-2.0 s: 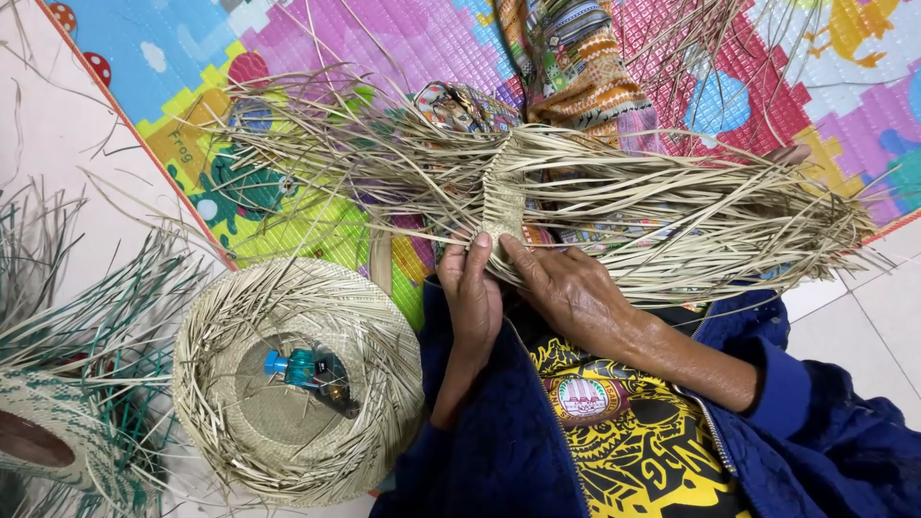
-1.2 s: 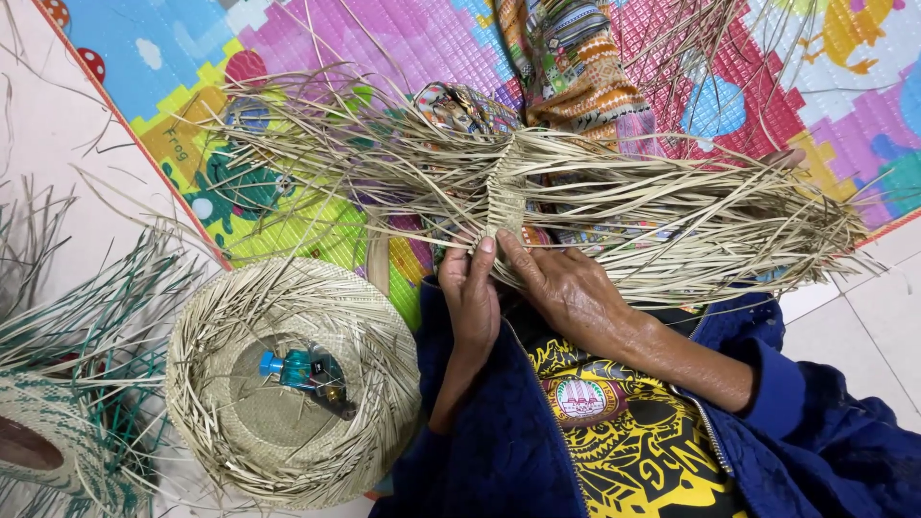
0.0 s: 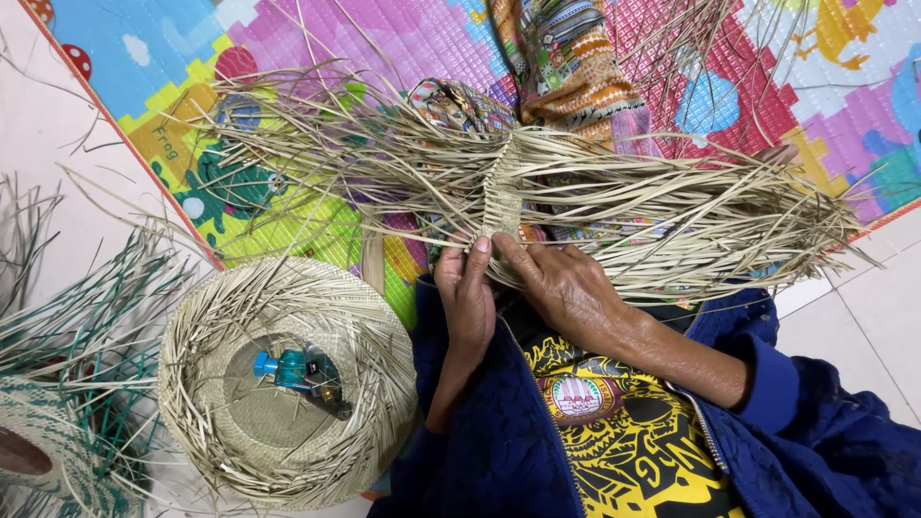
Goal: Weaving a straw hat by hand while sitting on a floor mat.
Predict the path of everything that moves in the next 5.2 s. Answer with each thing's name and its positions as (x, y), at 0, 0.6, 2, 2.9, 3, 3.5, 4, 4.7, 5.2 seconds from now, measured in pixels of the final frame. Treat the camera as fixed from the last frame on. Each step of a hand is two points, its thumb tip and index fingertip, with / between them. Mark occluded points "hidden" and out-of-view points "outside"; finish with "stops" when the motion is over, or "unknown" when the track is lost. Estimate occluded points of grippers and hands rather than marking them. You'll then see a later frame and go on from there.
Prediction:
partly woven straw hat crown with long loose strands: (504, 187) (503, 188) (506, 188) (507, 188) (507, 188) (510, 187) (511, 187) (528, 175) (558, 178)
left hand: (483, 243)/(483, 231) (483, 240)/(481, 229) (489, 239)/(487, 230) (490, 241)/(489, 230) (491, 241)/(490, 231) (492, 243)/(493, 233) (484, 241)/(490, 239) (523, 232)/(516, 229) (532, 234)/(540, 210)
right hand: (534, 278)/(501, 229) (532, 278)/(503, 231) (537, 279)/(501, 231) (536, 280)/(502, 229) (538, 280)/(502, 230) (537, 281)/(502, 228) (535, 284)/(502, 228) (528, 222)/(522, 213) (491, 278)/(501, 277)

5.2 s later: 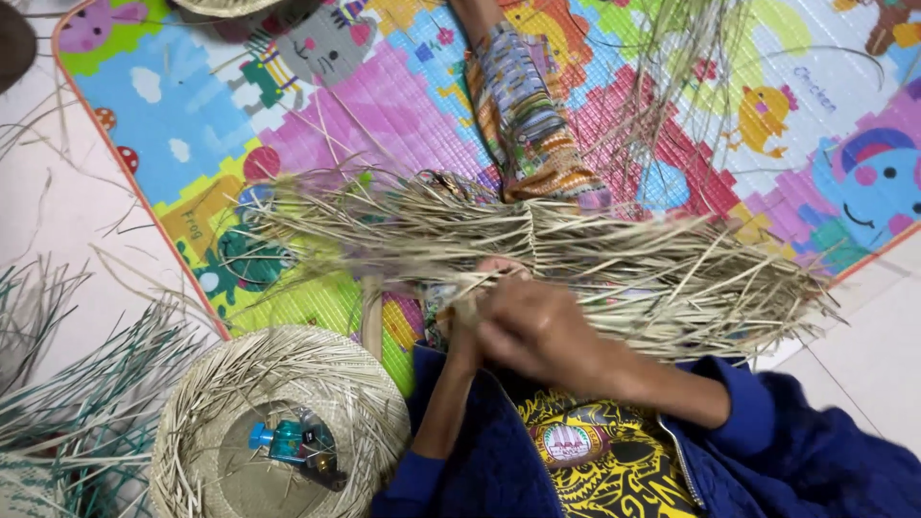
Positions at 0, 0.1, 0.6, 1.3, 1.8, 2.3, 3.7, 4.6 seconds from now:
partly woven straw hat crown with long loose strands: (528, 245) (522, 253) (509, 251) (507, 253) (509, 251) (508, 254) (508, 246) (515, 246)
left hand: (510, 295)/(516, 274) (520, 277)/(518, 270) (499, 269)/(493, 275) (479, 264)/(481, 265) (466, 311)/(459, 312) (474, 298)/(472, 301) (473, 302)/(484, 294) (501, 294)/(509, 294)
right hand: (474, 328)/(483, 328) (426, 463)/(440, 454) (509, 318)/(524, 295) (505, 300)/(512, 310) (502, 309)/(510, 308) (501, 311)/(510, 311) (491, 309)/(497, 306) (518, 314)/(530, 310)

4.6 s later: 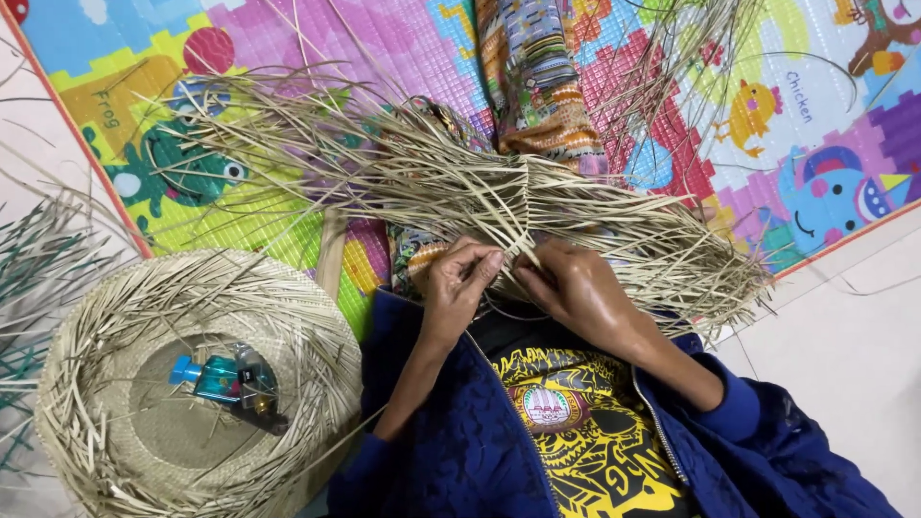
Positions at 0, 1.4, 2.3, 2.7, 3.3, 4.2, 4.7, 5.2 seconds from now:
partly woven straw hat crown with long loose strands: (524, 206) (522, 204) (526, 209) (520, 199) (519, 213) (502, 205) (518, 200) (534, 196)
left hand: (498, 255)/(505, 256) (493, 242)/(493, 236) (502, 248)/(502, 249) (497, 254)/(485, 251) (509, 266)/(501, 262) (475, 235)/(478, 241) (498, 231)/(498, 243) (519, 230)/(501, 251)
right hand: (519, 277)/(530, 276) (512, 263)/(519, 256) (521, 272)/(524, 265) (500, 257)/(514, 248) (477, 259)/(492, 270) (503, 262)/(511, 249) (534, 245)/(540, 224) (542, 265)/(547, 267)

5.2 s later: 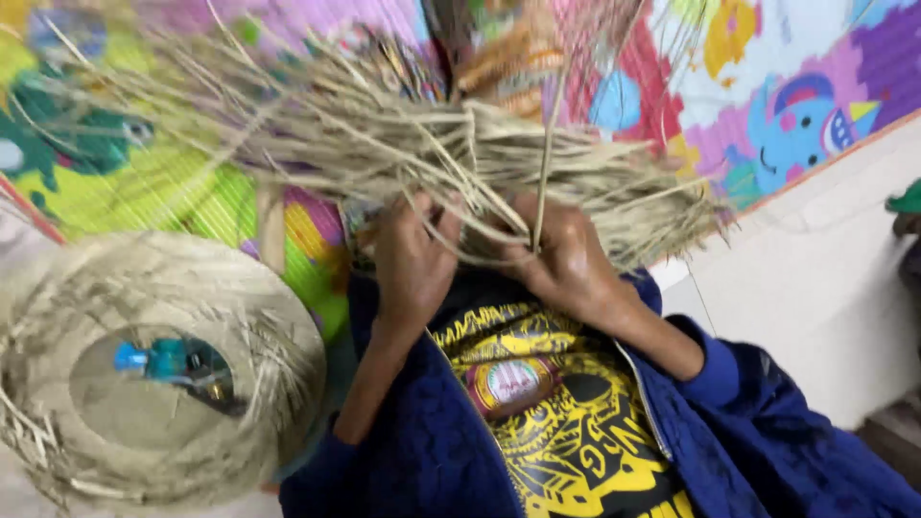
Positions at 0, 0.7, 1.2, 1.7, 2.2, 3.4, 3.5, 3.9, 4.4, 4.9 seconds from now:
partly woven straw hat crown with long loose strands: (472, 161) (471, 174) (470, 182) (471, 180) (472, 196) (448, 178) (449, 177) (456, 190) (454, 185) (443, 181)
left hand: (459, 202)/(442, 226) (455, 223)/(454, 238) (458, 211)/(458, 231) (468, 209)/(452, 235) (460, 230)/(456, 253) (434, 210)/(434, 229) (437, 208)/(438, 230) (456, 219)/(458, 174) (441, 214)/(444, 225) (422, 198)/(413, 217)
right hand: (487, 240)/(492, 240) (455, 223)/(466, 218) (495, 234)/(497, 216) (496, 244)/(493, 240) (472, 206)/(473, 171) (471, 229)/(478, 209) (463, 235)/(470, 217) (517, 132)/(518, 102) (476, 234)/(460, 224) (455, 243)/(469, 247)

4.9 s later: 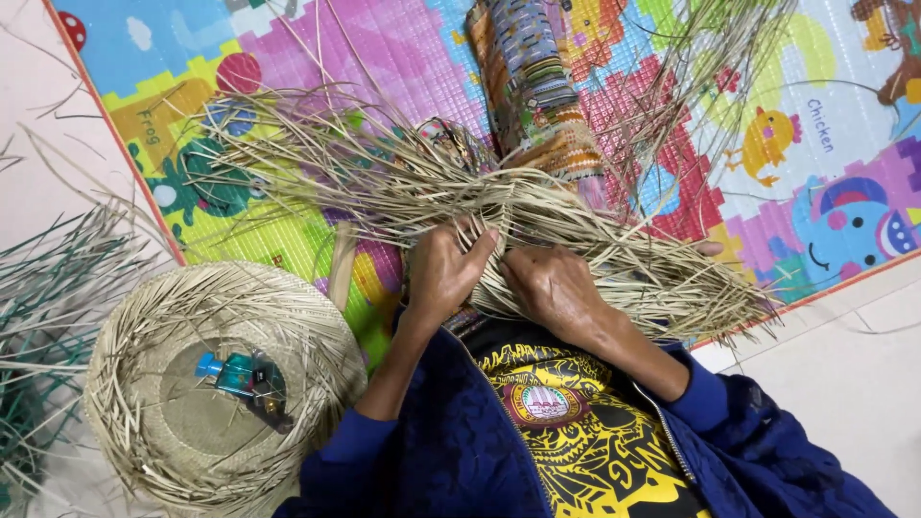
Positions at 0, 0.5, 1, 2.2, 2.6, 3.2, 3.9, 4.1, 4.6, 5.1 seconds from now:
partly woven straw hat crown with long loose strands: (505, 216) (501, 226) (509, 228) (510, 227) (507, 225) (514, 229) (509, 226) (512, 225) (520, 229) (518, 236)
left hand: (488, 226)/(476, 243) (202, 87)/(201, 83) (480, 266)/(487, 267) (497, 269)/(499, 271) (497, 265)/(495, 257) (473, 279)/(477, 275) (479, 270)/(474, 266) (480, 267)/(474, 266) (496, 279)/(493, 261) (502, 278)/(507, 273)
right hand: (508, 271)/(520, 277) (513, 271)/(522, 283) (528, 273)/(528, 264) (510, 259)/(517, 253) (514, 252)/(515, 241) (503, 295)/(502, 284) (500, 289)/(496, 281) (488, 268)/(485, 258) (512, 287)/(522, 284) (536, 326)/(538, 323)

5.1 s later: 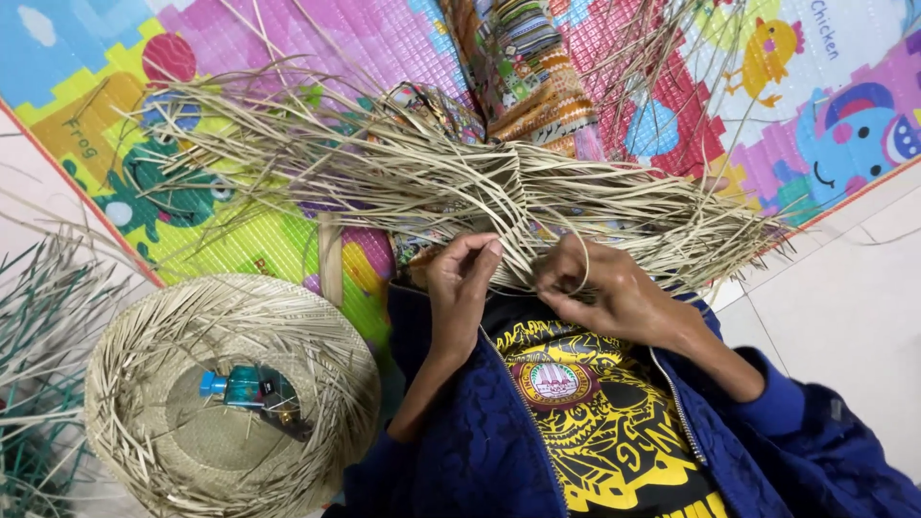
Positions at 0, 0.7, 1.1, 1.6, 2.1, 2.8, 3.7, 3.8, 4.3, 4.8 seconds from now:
partly woven straw hat crown with long loose strands: (517, 197) (520, 203) (522, 197) (519, 196) (512, 203) (471, 215) (532, 168) (532, 165) (461, 196) (460, 227)
left hand: (502, 246)/(506, 240) (496, 250)/(501, 254) (499, 258)/(495, 252) (501, 256)/(495, 250) (484, 259)/(476, 262) (405, 260)/(399, 257) (465, 202)/(461, 179) (415, 231)/(407, 211) (272, 79)/(309, 69) outside
right hand: (542, 297)/(544, 293) (684, 312)/(681, 307) (799, 219)/(811, 210) (515, 255)/(527, 244) (563, 242)/(598, 147) (582, 221)/(574, 196) (602, 286)/(623, 190) (621, 277)/(612, 214) (621, 242)/(574, 209) (599, 283)/(576, 261)

